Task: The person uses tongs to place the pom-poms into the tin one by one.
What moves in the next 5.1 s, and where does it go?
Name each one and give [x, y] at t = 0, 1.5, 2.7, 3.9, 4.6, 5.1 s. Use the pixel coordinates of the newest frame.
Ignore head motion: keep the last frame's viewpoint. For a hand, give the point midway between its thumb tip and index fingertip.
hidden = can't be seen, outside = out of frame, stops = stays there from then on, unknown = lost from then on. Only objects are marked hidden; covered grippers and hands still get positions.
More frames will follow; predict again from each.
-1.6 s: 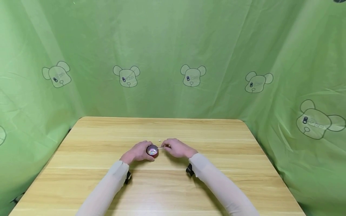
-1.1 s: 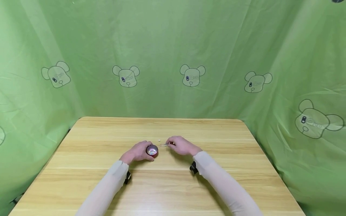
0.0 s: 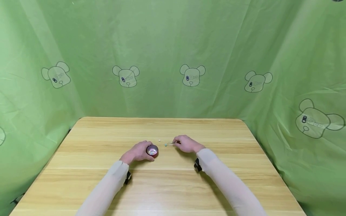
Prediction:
small metal tongs: [173, 143] [172, 143] [173, 143] [170, 142] [162, 146] [162, 146]
teal pom-pom: [165, 145] [166, 145] [167, 144] [163, 143] [155, 147] [155, 147]
right hand: [182, 144] [181, 144] [181, 143] [178, 142] [170, 145] [170, 146]

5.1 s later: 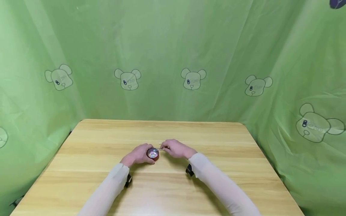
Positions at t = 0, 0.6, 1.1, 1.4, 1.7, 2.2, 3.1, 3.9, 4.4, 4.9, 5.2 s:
small metal tongs: [162, 149] [162, 148] [162, 149] [163, 149] [163, 150] [163, 149] [164, 150] [169, 146] [169, 143] [167, 142] [167, 141]
right hand: [170, 148] [170, 149] [170, 149] [171, 149] [171, 150] [171, 149] [172, 149] [176, 146] [178, 142] [176, 141] [175, 141]

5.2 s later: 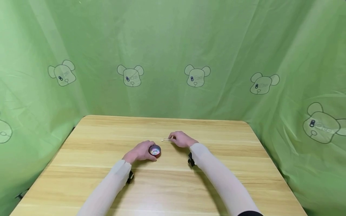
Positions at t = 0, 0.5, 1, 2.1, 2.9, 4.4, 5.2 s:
small metal tongs: [169, 139] [169, 139] [169, 139] [172, 140] [174, 143] [164, 150] [167, 149]
pale yellow pom-pom: [162, 140] [162, 140] [163, 140] [166, 141] [166, 145] [157, 151] hidden
right hand: [178, 139] [177, 139] [177, 139] [181, 140] [181, 143] [172, 149] [174, 148]

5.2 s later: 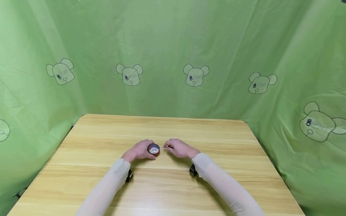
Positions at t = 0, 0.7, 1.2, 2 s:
small metal tongs: [166, 148] [170, 146] [182, 143] [196, 144]
right hand: [173, 147] [178, 146] [189, 144] [204, 145]

